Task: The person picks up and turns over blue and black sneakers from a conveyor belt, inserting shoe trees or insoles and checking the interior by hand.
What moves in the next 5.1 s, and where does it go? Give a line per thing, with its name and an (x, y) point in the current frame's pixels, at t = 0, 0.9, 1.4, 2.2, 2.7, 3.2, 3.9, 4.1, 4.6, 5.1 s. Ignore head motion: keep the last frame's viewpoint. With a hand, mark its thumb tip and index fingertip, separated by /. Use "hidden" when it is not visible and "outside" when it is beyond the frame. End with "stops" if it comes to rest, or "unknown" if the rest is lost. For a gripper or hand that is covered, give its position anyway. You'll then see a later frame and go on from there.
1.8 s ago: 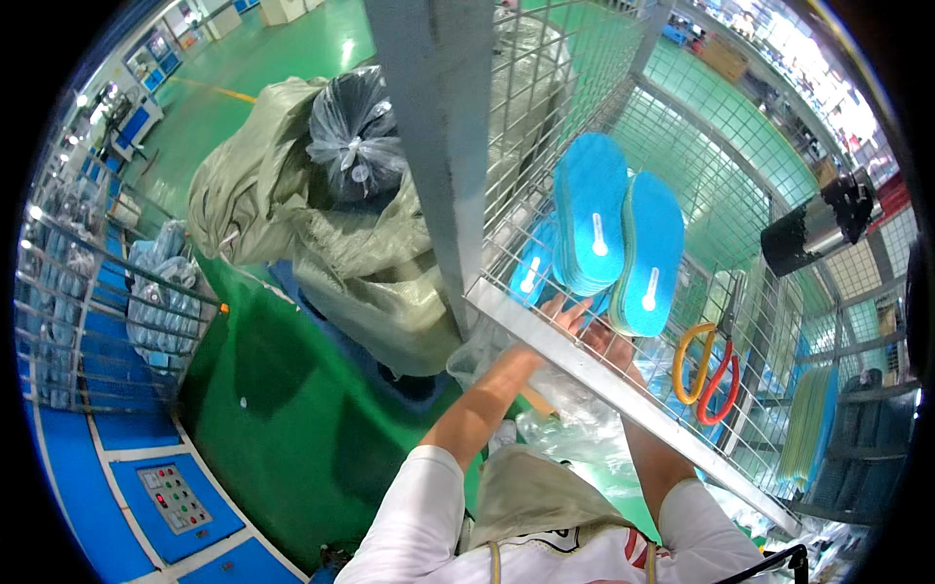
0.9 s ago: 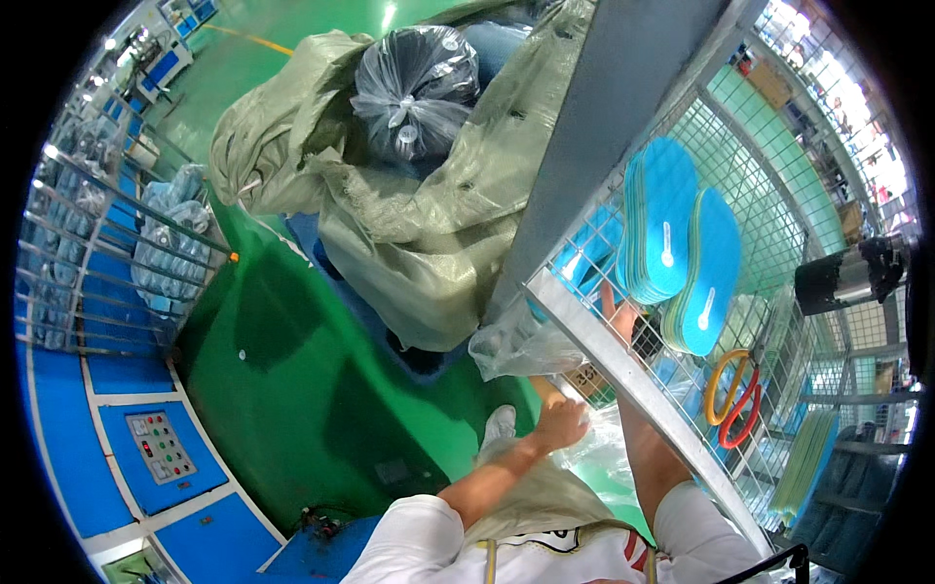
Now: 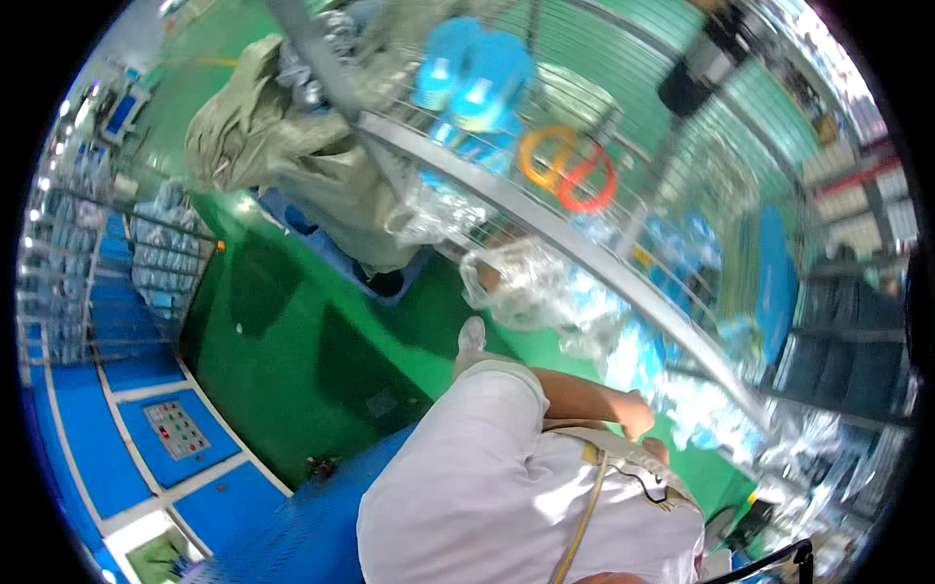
left hand: (627, 436)/(628, 430) (688, 511)/(683, 506) outside outside outside outside outside outside outside outside
right hand: (638, 441)/(638, 439) (602, 569)/(591, 564) (508, 531)/(504, 525) outside outside outside outside outside outside outside

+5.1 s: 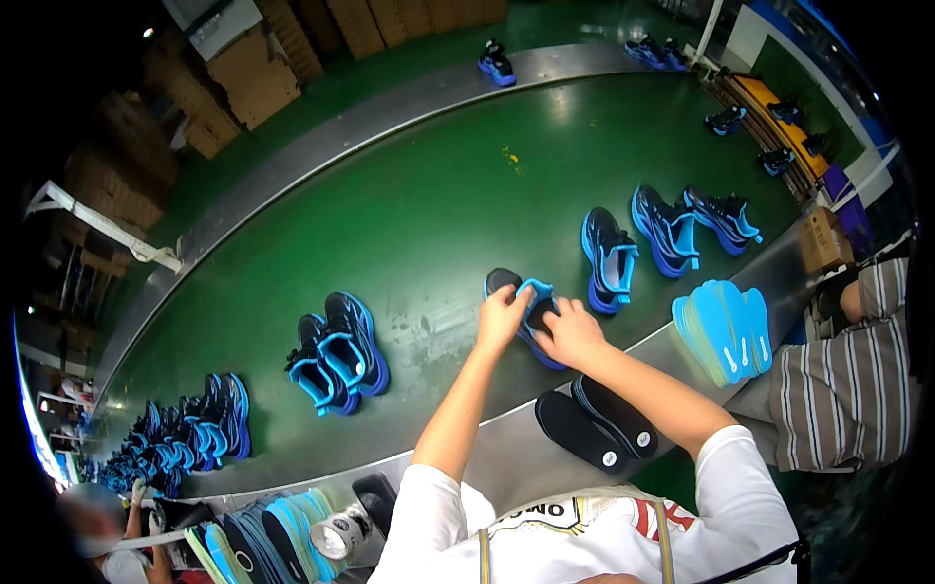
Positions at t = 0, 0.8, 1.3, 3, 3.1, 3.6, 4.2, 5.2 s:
blue and black sneaker: (608, 258) (608, 258) (608, 258) (608, 258) (608, 258) (605, 264) (604, 285) (599, 286)
black insole: (617, 418) (617, 418) (617, 418) (635, 389) (643, 392) (707, 321) (642, 294) (616, 278)
left hand: (527, 289)/(518, 303) (531, 290)/(517, 305) (527, 290)/(524, 306) (526, 309)/(513, 301) (513, 268)/(509, 266) (610, 269)/(612, 227) (596, 252)/(580, 262) (595, 256)/(582, 270)
right hand: (542, 337)/(550, 320) (543, 333)/(540, 328) (549, 339)/(550, 330) (651, 419)/(657, 382) (657, 419)/(666, 386) (702, 330)/(701, 333) (631, 303)/(634, 303) (608, 300)/(607, 299)

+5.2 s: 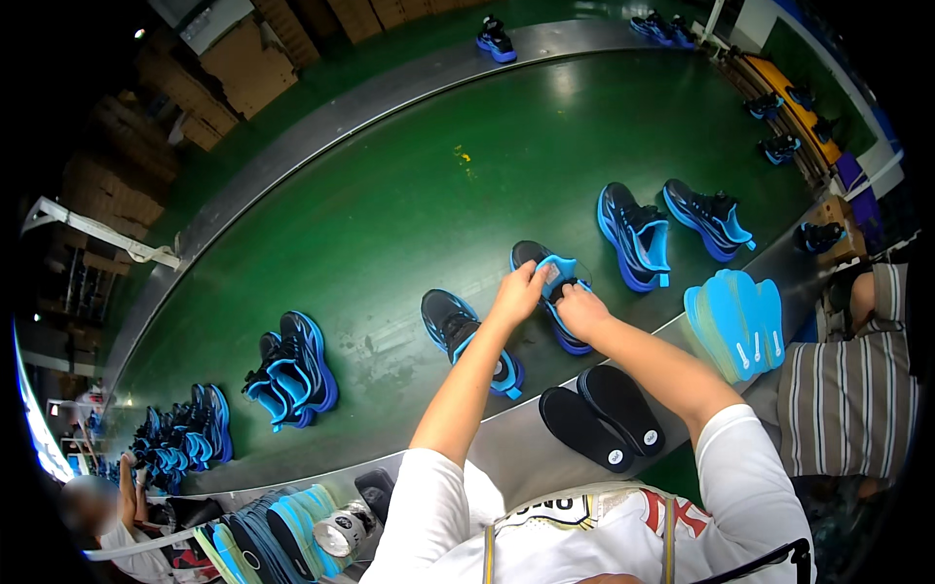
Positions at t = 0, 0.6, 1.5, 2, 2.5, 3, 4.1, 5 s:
blue and black sneaker: (555, 296) (563, 297) (561, 305) (541, 298) (534, 293) stops
blue and black sneaker: (633, 235) (633, 235) (633, 235) (633, 235) (633, 235) (633, 235) (620, 256) (623, 254)
black insole: (583, 428) (583, 428) (583, 428) (583, 428) (583, 428) (617, 400) (610, 263) (617, 267)
left hand: (547, 265)/(536, 280) (538, 265)/(527, 266) (551, 306)/(544, 297) (512, 281)/(508, 272) (434, 280)/(436, 295) (622, 249)/(605, 213) (617, 223)/(609, 243) (621, 227)/(606, 245)
right hand: (568, 311)/(568, 309) (577, 325)/(571, 317) (596, 375)/(597, 362) (588, 362)/(591, 331) (618, 447)/(623, 420) (662, 424)/(670, 394) (628, 274)/(629, 272) (624, 275)/(622, 276)

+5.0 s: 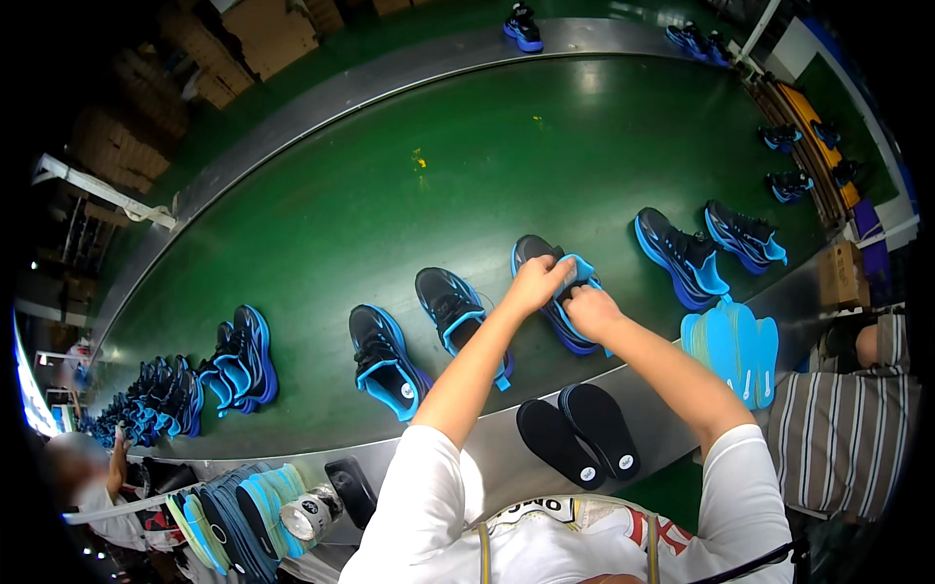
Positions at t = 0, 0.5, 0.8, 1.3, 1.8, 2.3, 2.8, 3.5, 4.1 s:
blue and black sneaker: (678, 257) (678, 257) (678, 257) (678, 257) (664, 257) (635, 281) (637, 278) (631, 283) (626, 288)
black insole: (571, 298) (571, 301) (574, 306) (581, 317) stops
black insole: (600, 431) (600, 431) (600, 431) (600, 431) (600, 431) (600, 431) (600, 431) (636, 401) (636, 298)
left hand: (572, 260)/(556, 277) (569, 263)/(558, 281) (563, 263)/(548, 251) (564, 288)/(560, 266) (550, 251)/(546, 262) (647, 266)/(637, 260) (657, 259)/(640, 251) (628, 235)/(605, 249) (634, 253)/(610, 261)
right hand: (573, 310)/(573, 310) (580, 321)/(578, 313) (577, 322)/(579, 318) (606, 351)/(607, 336) (688, 298)/(689, 292) (662, 334)/(664, 308) (659, 340)/(660, 310) (652, 437)/(666, 406) (646, 306)/(646, 308)

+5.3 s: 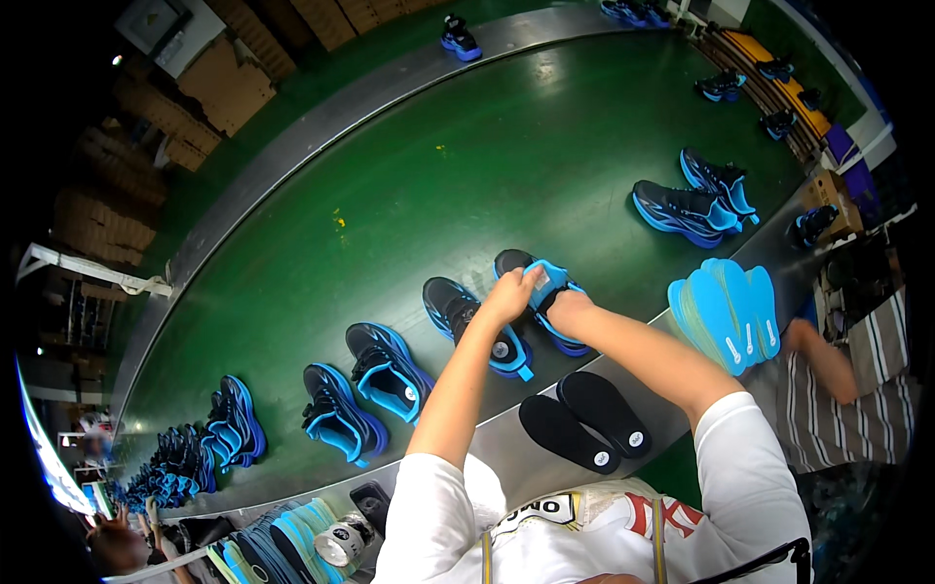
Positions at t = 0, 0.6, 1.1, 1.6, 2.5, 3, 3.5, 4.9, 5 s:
blue and black sneaker: (545, 301) (547, 302) (549, 305) (545, 305) (558, 307) (550, 307) (523, 300) stops
blue and black sneaker: (684, 213) (684, 213) (684, 213) (684, 213) (684, 213) (684, 213) (599, 244) (595, 252) (596, 252)
blue and black sneaker: (716, 184) (716, 184) (716, 184) (716, 184) (627, 220) stops
black insole: (552, 302) (557, 310) (565, 320) (565, 320) (565, 320) (565, 320) (565, 320) hidden hidden
black insole: (567, 434) (567, 434) (567, 434) (567, 434) (567, 434) (567, 434) (660, 331) (603, 257) (602, 257)
left hand: (539, 267)/(526, 280) (542, 280)/(536, 265) (545, 304)/(541, 294) (524, 299)/(518, 290) (527, 264)/(524, 276) (530, 273)/(528, 270) (610, 246)/(589, 226) (599, 212)/(591, 232) (599, 212)/(592, 232)
right hand: (560, 321)/(561, 316) (569, 336)/(583, 333) (597, 367)/(597, 356) (696, 239)/(702, 223) (655, 276)/(659, 255) (603, 445)/(613, 419) (683, 379)/(689, 349) (624, 272)/(625, 270) (615, 269)/(615, 268)

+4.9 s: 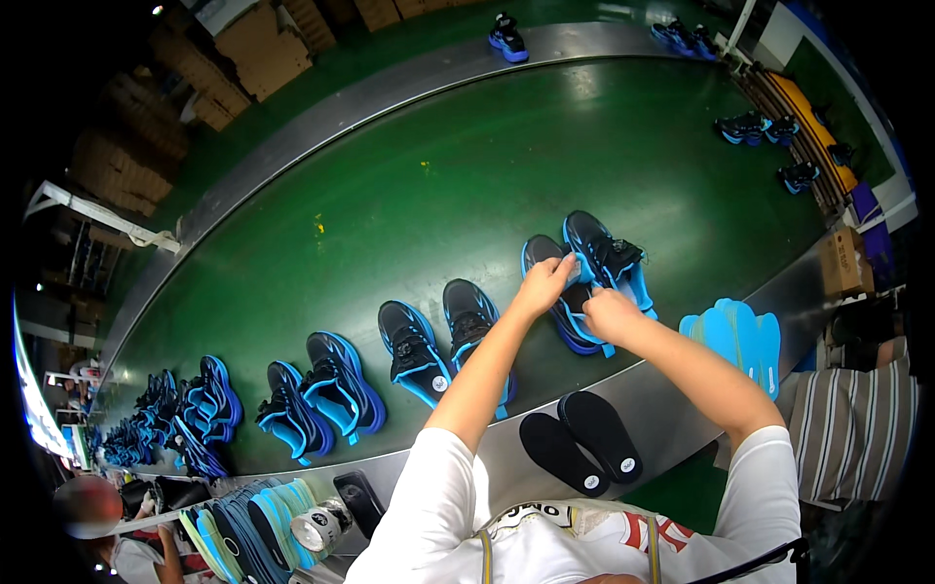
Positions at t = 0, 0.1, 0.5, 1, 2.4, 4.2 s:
blue and black sneaker: (609, 263) (609, 263) (609, 263) (609, 263) (613, 273) (606, 284)
black insole: (602, 435) (602, 435) (602, 435) (602, 435) (632, 412) (619, 291)
left hand: (573, 255)/(565, 273) (573, 255)/(566, 273) (572, 258)/(568, 273) (572, 271)/(563, 256) (637, 257)/(610, 252) (614, 259)/(593, 255)
right hand: (590, 321)/(594, 319) (582, 316)/(584, 315) (581, 318)/(581, 312) (581, 324)/(581, 319) (656, 443)/(665, 420) (629, 311)/(637, 301)

